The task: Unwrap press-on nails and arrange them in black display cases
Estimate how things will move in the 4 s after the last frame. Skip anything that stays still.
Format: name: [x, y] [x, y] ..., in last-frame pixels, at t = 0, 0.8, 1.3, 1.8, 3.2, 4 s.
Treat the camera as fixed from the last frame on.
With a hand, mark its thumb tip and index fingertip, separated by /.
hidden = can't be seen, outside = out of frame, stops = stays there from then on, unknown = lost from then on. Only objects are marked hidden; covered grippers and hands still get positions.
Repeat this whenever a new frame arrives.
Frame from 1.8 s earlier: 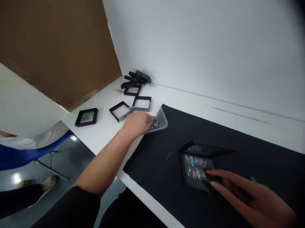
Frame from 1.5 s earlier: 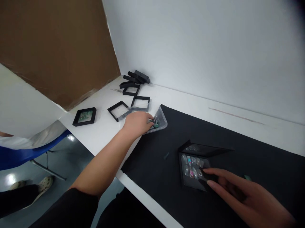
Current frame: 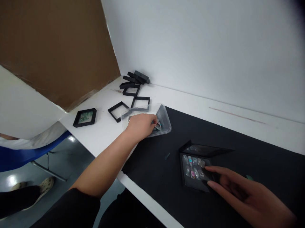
silver glitter press-on nail: hidden [161, 131] [163, 122] [193, 150] [221, 174] [233, 189]
left hand: [153, 124]/[155, 125] [158, 131]/[157, 129] [161, 122]/[160, 124] [183, 134]/[177, 138] [218, 176]/[229, 178] [222, 182]/[236, 188]
right hand: [210, 183]/[204, 170] [211, 183]/[205, 171] [211, 183]/[205, 170] [209, 182]/[204, 169] [220, 179]/[220, 176] [230, 196]/[243, 190]

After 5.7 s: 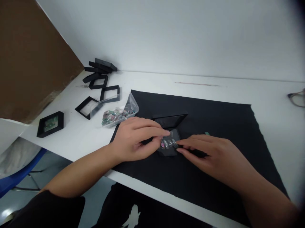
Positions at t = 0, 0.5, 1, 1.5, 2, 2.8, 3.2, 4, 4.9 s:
black display case with silver and pink nails: [169, 134] [169, 134] [169, 134] [169, 134] [169, 134] [169, 134] [169, 134] [170, 144] [168, 142]
left hand: [159, 135]/[168, 135] [163, 133]/[167, 127] [164, 134]/[164, 112] [165, 135]/[164, 113] [163, 133]/[164, 115] [163, 133]/[164, 116] [157, 127]/[161, 109] [156, 133]/[165, 129] [157, 162]/[169, 146]
right hand: [182, 147]/[177, 145] [177, 145]/[174, 142] [176, 143]/[175, 141] [175, 141]/[179, 144] [175, 140]/[179, 144] [172, 139]/[181, 146] [179, 131]/[193, 148] [190, 134]/[184, 127] [178, 156]/[183, 159]

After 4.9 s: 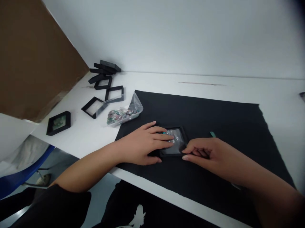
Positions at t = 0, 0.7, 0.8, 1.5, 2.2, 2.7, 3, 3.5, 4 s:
black display case with silver and pink nails: [173, 141] [175, 147] [175, 148] [35, 107] [58, 123] [61, 120] [65, 111] [61, 115] [64, 113]
left hand: [161, 160]/[173, 145] [161, 154]/[174, 146] [160, 153]/[172, 146] [26, 113]/[26, 110] [52, 132]/[58, 120] [65, 128]/[64, 118] [69, 116]/[67, 110] [64, 121]/[63, 114] [64, 114]/[63, 106]
right hand: [182, 155]/[187, 159] [202, 146]/[193, 149] [202, 141]/[193, 143] [190, 138]/[189, 136] [199, 126]/[200, 127] [193, 130]/[191, 128] [199, 127]/[197, 124] [194, 129]/[191, 127] [193, 129]/[192, 132]

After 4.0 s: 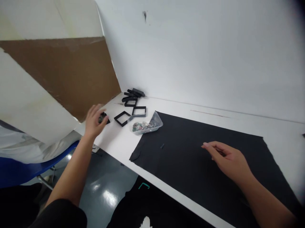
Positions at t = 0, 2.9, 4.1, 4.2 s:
empty black hinged display case: [123, 118] [217, 165] outside [251, 207]
left hand: [107, 118]/[106, 112] [220, 190]/[217, 163] unknown
right hand: [203, 144]/[203, 149] [228, 165]/[248, 182] unknown

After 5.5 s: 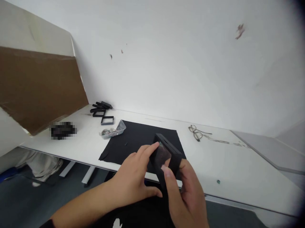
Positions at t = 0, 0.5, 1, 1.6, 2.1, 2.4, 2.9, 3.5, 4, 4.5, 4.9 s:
empty black hinged display case: [166, 158] [139, 172] [146, 167] [145, 177] [149, 183] [146, 180] [145, 172] [139, 163] [148, 154] [138, 139] [140, 138]
left hand: [161, 189]/[154, 139] [144, 178]/[131, 168] [146, 187]/[146, 183] outside/[156, 151] outside/[162, 159] outside/[159, 159] [152, 225]/[156, 155] [129, 205]/[131, 142] [144, 175]/[141, 149] [145, 160]/[137, 149] [119, 136]/[120, 134]
right hand: [165, 169]/[161, 165] [159, 181]/[152, 168] [154, 175]/[150, 180] [151, 181]/[145, 186] [149, 186]/[151, 192] [147, 181]/[147, 183] [147, 177]/[146, 176] [155, 171]/[154, 172] [161, 151]/[162, 156] [143, 137]/[142, 130] [147, 138]/[145, 131]

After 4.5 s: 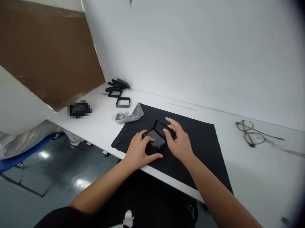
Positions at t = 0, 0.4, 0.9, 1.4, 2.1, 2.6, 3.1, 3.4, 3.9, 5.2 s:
empty black hinged display case: [158, 136] [161, 135] [157, 135] [158, 136] [174, 120] [168, 131] [165, 131] [162, 127] [161, 127] [163, 131]
pale translucent press-on nail: hidden hidden hidden [129, 104] [162, 110] [160, 113] [149, 110] [155, 119] [166, 126] [181, 133]
left hand: [163, 158]/[154, 142] [133, 124]/[134, 122] [127, 117]/[128, 117] [132, 103]/[133, 103] [164, 113]/[169, 101] [162, 113]/[162, 99] [148, 111]/[148, 99] [151, 116]/[151, 120] [162, 122]/[161, 126] [169, 132]/[167, 119]
right hand: [165, 130]/[165, 120] [169, 131]/[168, 122] [165, 136]/[162, 132] [164, 136]/[162, 134] [181, 126]/[177, 120] [177, 130]/[175, 133] [173, 128]/[171, 122] [170, 131]/[172, 124] [176, 127]/[179, 118] [185, 129]/[181, 129]

